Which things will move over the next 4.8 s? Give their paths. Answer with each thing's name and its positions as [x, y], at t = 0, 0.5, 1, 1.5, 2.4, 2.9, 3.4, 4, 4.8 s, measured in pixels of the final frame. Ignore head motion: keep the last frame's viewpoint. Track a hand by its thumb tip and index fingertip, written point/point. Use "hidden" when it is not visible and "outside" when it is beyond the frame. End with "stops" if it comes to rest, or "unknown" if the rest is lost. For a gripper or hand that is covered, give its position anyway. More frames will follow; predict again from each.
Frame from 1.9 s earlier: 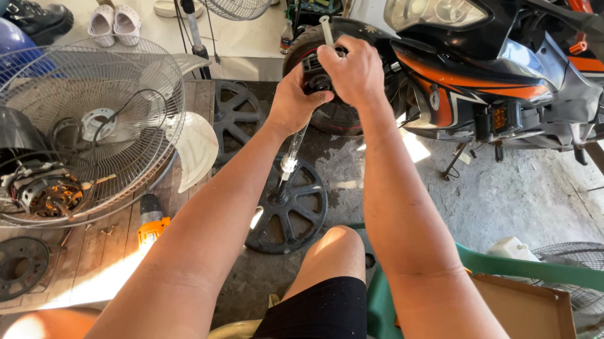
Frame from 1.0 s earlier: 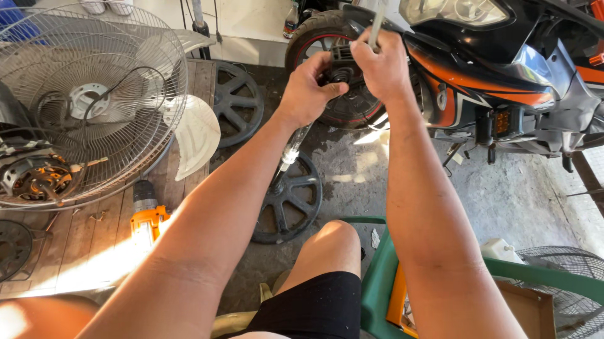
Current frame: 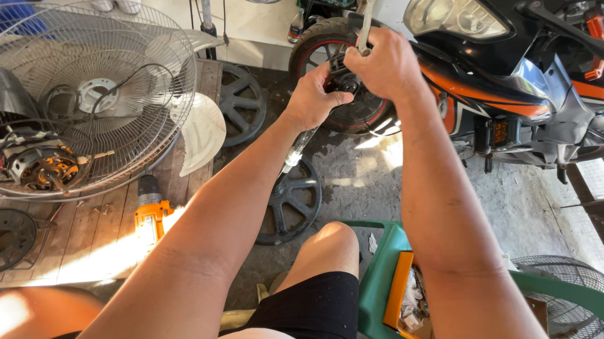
pedestal fan stand with round black base: [292, 160] [291, 162] [293, 177] [282, 185] [274, 187] [265, 185] [267, 181] [275, 177] [283, 160]
black fan neck bracket with metal link arm: [347, 60] [366, 55] [406, 169] [384, 219] [350, 215] [322, 200] [328, 138] [326, 91] [341, 62]
left hand: [349, 97]/[348, 72] [344, 104]/[344, 76] [328, 187]/[335, 154] [318, 229]/[327, 193] [310, 233]/[316, 191] [310, 217]/[313, 178] [326, 163]/[321, 131] [324, 121]/[317, 97] [332, 96]/[331, 63]
right hand: [355, 53]/[364, 55] [381, 46]/[380, 49] [439, 158]/[423, 161] [402, 213]/[391, 204] [361, 205]/[371, 201] [335, 188]/[346, 184] [338, 125]/[345, 123] [336, 76]/[347, 77] [352, 51]/[353, 60]

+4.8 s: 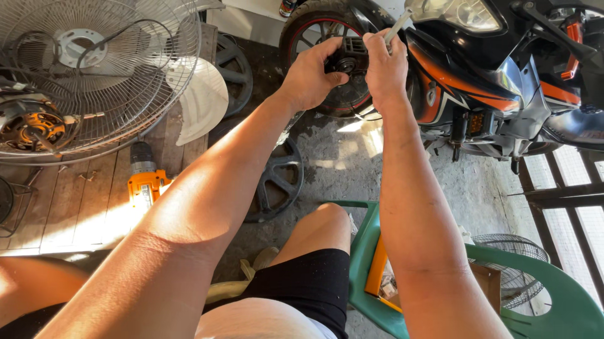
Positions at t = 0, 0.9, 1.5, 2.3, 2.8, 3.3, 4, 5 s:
pedestal fan stand with round black base: [283, 141] [284, 136] [283, 137] [283, 137] [283, 137] [288, 131] [312, 123] [316, 116]
black fan neck bracket with metal link arm: [359, 45] [353, 41] [385, 15] [37, 209] [73, 189] [69, 176] stops
left hand: [347, 79]/[350, 45] [352, 75]/[352, 36] [381, 34]/[384, 3] [37, 210]/[34, 198] [88, 187]/[55, 175] [101, 200]/[78, 188] [309, 148]/[300, 109] [331, 131]/[326, 118]
right hand: [371, 35]/[370, 45] [360, 26]/[374, 29] [394, 4]/outside [134, 192]/[113, 185] [116, 185]/[105, 179] [310, 110]/[324, 103] [339, 75]/[338, 81] [332, 141]/[335, 87]

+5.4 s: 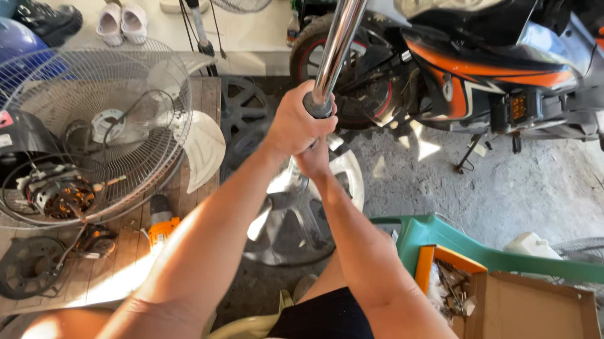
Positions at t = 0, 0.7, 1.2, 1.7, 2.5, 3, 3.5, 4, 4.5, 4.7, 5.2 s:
pedestal fan stand with round black base: [318, 105] [308, 112] [287, 116] [279, 125] [293, 133] [302, 138] [296, 142] [295, 144] [298, 170] stops
left hand: [333, 121]/[327, 103] [315, 127]/[296, 97] [301, 134]/[275, 99] [295, 143]/[257, 103] [268, 131]/[255, 118] [287, 148]/[268, 126] [297, 156]/[281, 109] [305, 153]/[284, 102] [318, 148]/[304, 143] [315, 151]/[305, 146] [323, 143]/[311, 132]
right hand: [290, 143]/[298, 126] [281, 147]/[281, 144] [267, 149]/[267, 139] [277, 148]/[276, 145] [278, 158]/[281, 158] [292, 154]/[284, 159] [293, 159]/[291, 155] [282, 164]/[288, 159] [282, 182]/[294, 169] [280, 182]/[302, 159] [300, 160]/[298, 149]

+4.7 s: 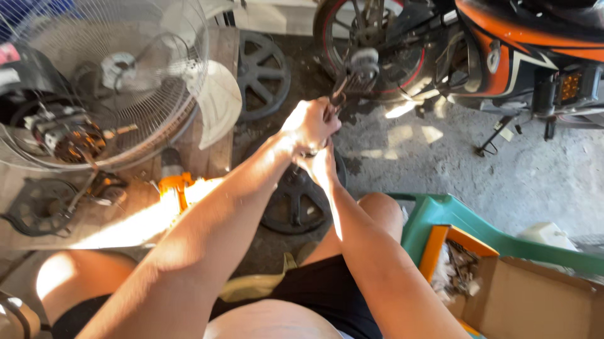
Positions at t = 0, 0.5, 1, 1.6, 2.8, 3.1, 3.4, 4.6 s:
left hand: [337, 124]/[327, 118] [347, 115]/[335, 103] [306, 158]/[301, 142] [302, 154]/[293, 141] [300, 149]/[291, 139] [301, 149]/[292, 139] [297, 149]/[290, 141] [302, 158]/[294, 151]
right hand: [294, 155]/[319, 133] [318, 133]/[316, 121] [312, 131]/[313, 130] [313, 131]/[314, 125] [306, 145]/[333, 130] [304, 144]/[328, 141] [306, 152]/[315, 121] [305, 155]/[312, 140]

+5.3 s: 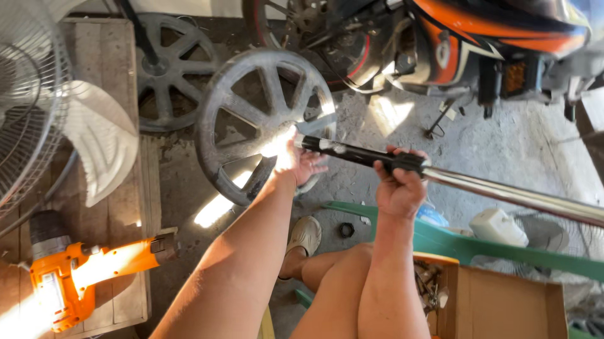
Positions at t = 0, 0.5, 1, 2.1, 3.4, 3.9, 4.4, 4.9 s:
pedestal fan stand with round black base: [408, 165] [471, 188] [322, 119] [342, 150] [429, 146] [349, 155] [280, 152] [246, 167]
left hand: [290, 132]/[305, 151] [337, 118]/[342, 126] [323, 113]/[318, 103] [344, 129]/[340, 118] [308, 183]/[307, 176] [315, 182]/[304, 152] [305, 136]/[289, 126] [251, 155]/[241, 146]
right hand: [399, 171]/[414, 152] [488, 195]/[489, 178] [385, 151]/[364, 147] [409, 162]/[397, 162] [433, 137]/[421, 132] [336, 147]/[347, 140] [281, 133]/[275, 122] [246, 176]/[252, 146]

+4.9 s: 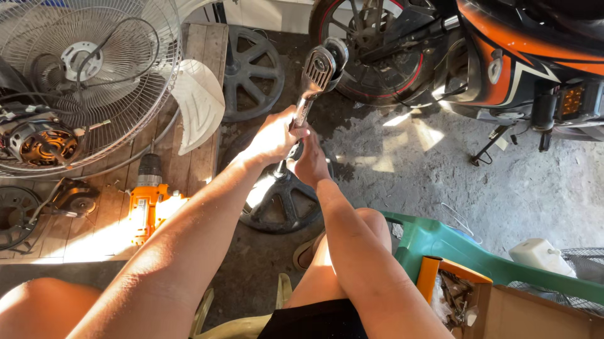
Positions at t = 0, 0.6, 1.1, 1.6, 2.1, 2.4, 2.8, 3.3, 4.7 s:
black fan neck bracket with metal link arm: [75, 199] [75, 199] [75, 199] [75, 199] [77, 208] [67, 209] [64, 206] [49, 207] [107, 164]
left hand: [305, 133]/[298, 125] [308, 127]/[299, 118] [308, 132]/[300, 118] [285, 149]/[272, 122] [91, 219]/[68, 205] [89, 212]/[50, 205] [77, 212]/[61, 208] [48, 225]/[44, 206] [107, 185]/[101, 160]
right hand: [291, 158]/[301, 133] [289, 156]/[294, 136] [297, 140]/[291, 133] [293, 155]/[298, 147] [183, 245]/[189, 217] [147, 241]/[143, 231] [131, 198]/[128, 191] [125, 189]/[126, 191] [170, 174]/[169, 167]

